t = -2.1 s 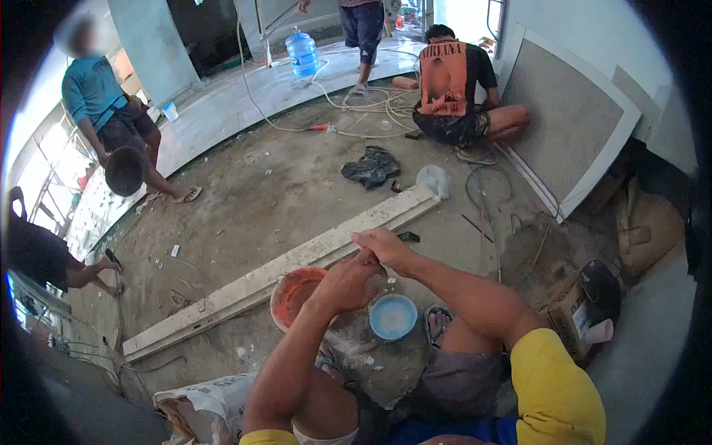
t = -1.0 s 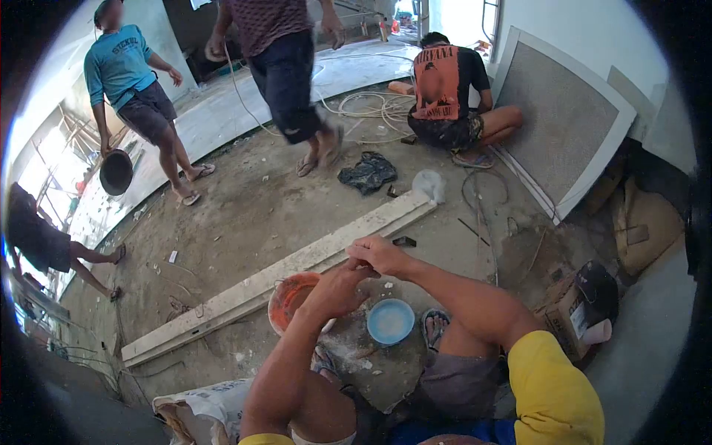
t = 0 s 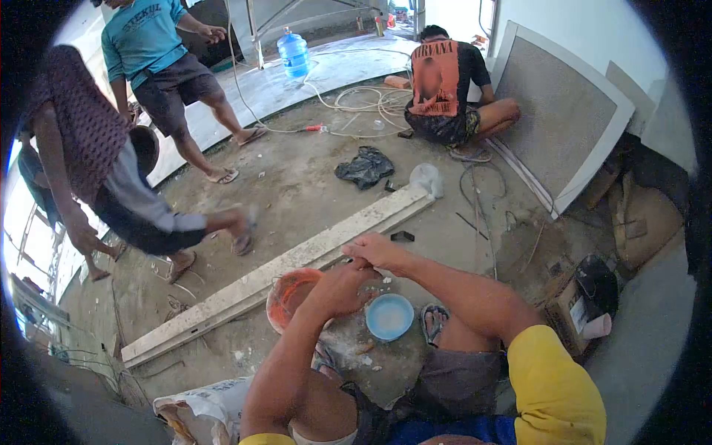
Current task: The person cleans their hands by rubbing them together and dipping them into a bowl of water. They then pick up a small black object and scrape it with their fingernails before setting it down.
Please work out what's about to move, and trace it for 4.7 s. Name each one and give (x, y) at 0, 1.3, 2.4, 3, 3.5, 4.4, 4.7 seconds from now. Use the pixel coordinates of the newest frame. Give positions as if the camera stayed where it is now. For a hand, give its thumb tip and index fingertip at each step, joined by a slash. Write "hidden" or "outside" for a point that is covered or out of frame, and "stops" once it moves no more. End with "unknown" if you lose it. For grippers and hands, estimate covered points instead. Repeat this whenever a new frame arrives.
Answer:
left hand: (374, 292)/(376, 276) (370, 290)/(372, 274) (370, 293)/(370, 273) (376, 297)/(376, 278) (373, 291)/(369, 272) (369, 281)/(358, 282) (354, 274)/(357, 265)
right hand: (343, 246)/(356, 260) (347, 241)/(352, 257) (345, 252)/(349, 258) (347, 252)/(353, 254) (348, 250)/(351, 251) (350, 255)/(355, 252) (355, 245)/(355, 242)

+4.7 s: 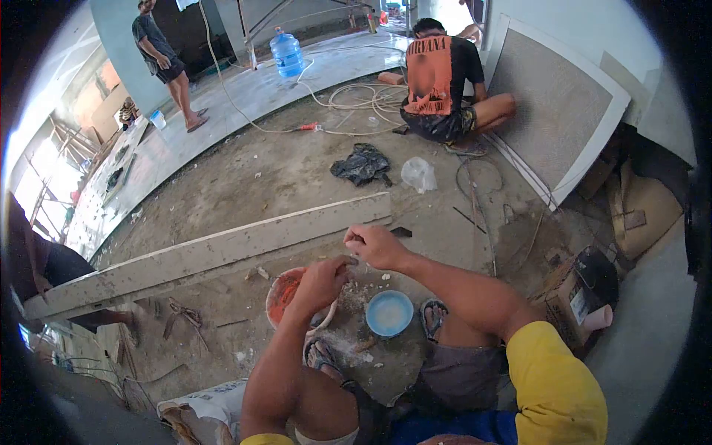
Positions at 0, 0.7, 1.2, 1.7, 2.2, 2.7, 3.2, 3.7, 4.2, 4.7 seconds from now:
left hand: (351, 272)/(354, 263) (357, 284)/(362, 255) (365, 284)/(366, 259) (367, 285)/(362, 252) (373, 278)/(351, 235) (372, 281)/(356, 249) (371, 282)/(359, 259) (371, 281)/(360, 263) (367, 283)/(357, 263) (361, 293)/(355, 271)
right hand: (351, 243)/(351, 239) (355, 249)/(365, 245) (365, 261)/(376, 256) (354, 251)/(369, 250) (351, 230)/(361, 236) (350, 229)/(361, 231) (352, 241)/(358, 240) (351, 243)/(361, 239) (349, 251)/(354, 249) (347, 264)/(357, 263)

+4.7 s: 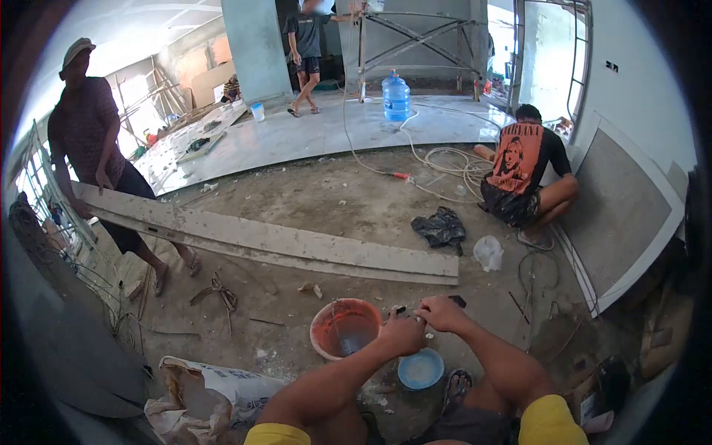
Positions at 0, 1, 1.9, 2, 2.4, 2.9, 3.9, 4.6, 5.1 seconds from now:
left hand: (418, 338)/(419, 318) (427, 334)/(432, 295) (423, 329)/(428, 297) (427, 329)/(429, 292) (434, 324)/(430, 283) (429, 312)/(427, 283) (424, 296)/(417, 289) (417, 298)/(408, 282) (416, 295)/(407, 276)
right hand: (416, 309)/(423, 312) (432, 289)/(430, 293) (425, 297)/(433, 298) (425, 291)/(434, 294) (439, 270)/(436, 281) (432, 278)/(432, 284) (427, 285)/(429, 288) (415, 299)/(426, 293) (415, 295)/(424, 300)

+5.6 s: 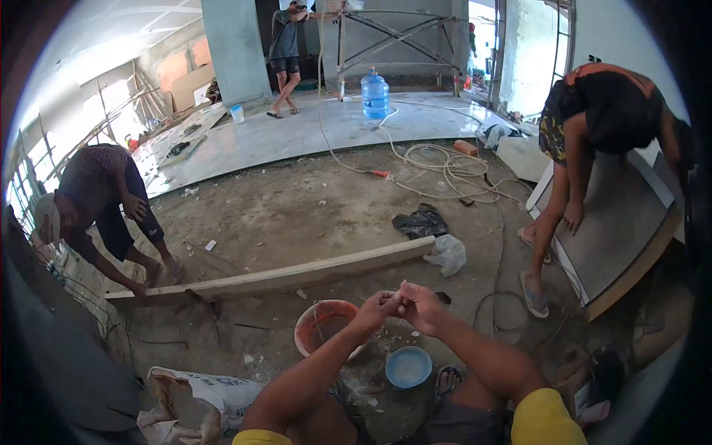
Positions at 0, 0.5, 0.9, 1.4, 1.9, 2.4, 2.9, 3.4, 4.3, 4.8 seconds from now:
left hand: (399, 291)/(400, 295) (396, 290)/(392, 292) (397, 289)/(391, 292) (397, 293)/(394, 287) (390, 292)/(403, 291) (388, 298)/(402, 292) (390, 294)/(406, 281) (394, 294)/(408, 280) (385, 286)/(391, 280) (394, 292)/(393, 284)
right hand: (403, 281)/(402, 293) (404, 283)/(399, 293) (399, 285)/(401, 292) (399, 287)/(398, 295) (400, 292)/(398, 287) (394, 307)/(390, 297) (398, 303)/(395, 299) (399, 300)/(394, 299) (404, 288)/(404, 290) (400, 293)/(401, 302)

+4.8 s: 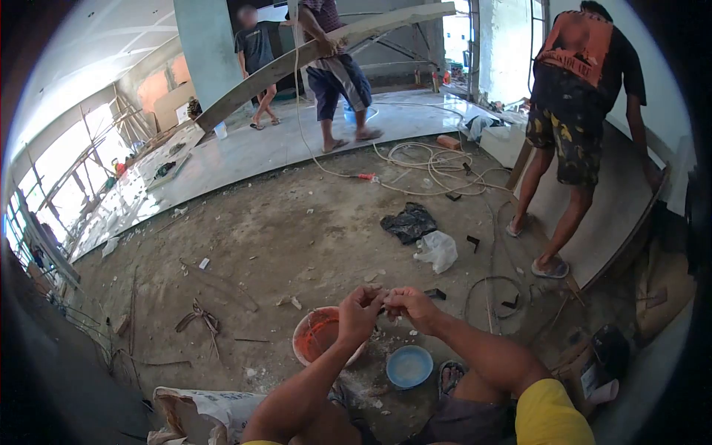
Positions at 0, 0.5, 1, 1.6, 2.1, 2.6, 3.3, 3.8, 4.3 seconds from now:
left hand: (381, 293)/(380, 286) (385, 297)/(382, 282) (384, 301)/(385, 287) (384, 305)/(374, 295) (384, 298)/(371, 286) (386, 309)/(393, 286) (392, 307)/(392, 293) (392, 301)/(390, 289) (379, 293)/(374, 279)
right hand: (387, 295)/(389, 303) (393, 292)/(386, 297) (396, 298)/(398, 309) (394, 299)/(398, 317) (393, 294)/(388, 306) (395, 297)/(389, 308) (394, 298)/(390, 308) (395, 294)/(386, 302) (395, 294)/(391, 310)

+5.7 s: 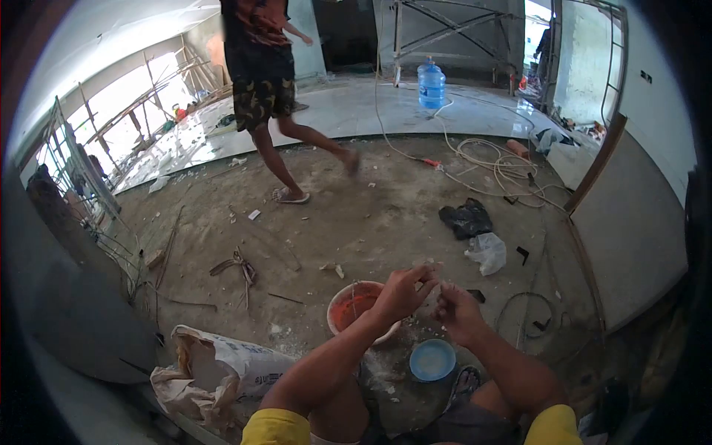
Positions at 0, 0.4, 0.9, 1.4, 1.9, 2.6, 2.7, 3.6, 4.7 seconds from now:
left hand: (435, 278)/(433, 269) (439, 288)/(425, 287) (439, 300)/(452, 277) (431, 312)/(447, 293) (438, 323)/(444, 303) (447, 321)/(447, 282) (449, 320)/(447, 281) (441, 315)/(446, 279) (448, 318)/(457, 293)
right hand: (444, 283)/(444, 289) (443, 283)/(436, 290) (462, 270)/(457, 276) (447, 291)/(457, 288) (447, 299)/(456, 298) (452, 268)/(452, 279) (452, 268)/(453, 279) (450, 272)/(454, 278) (469, 263)/(468, 273)

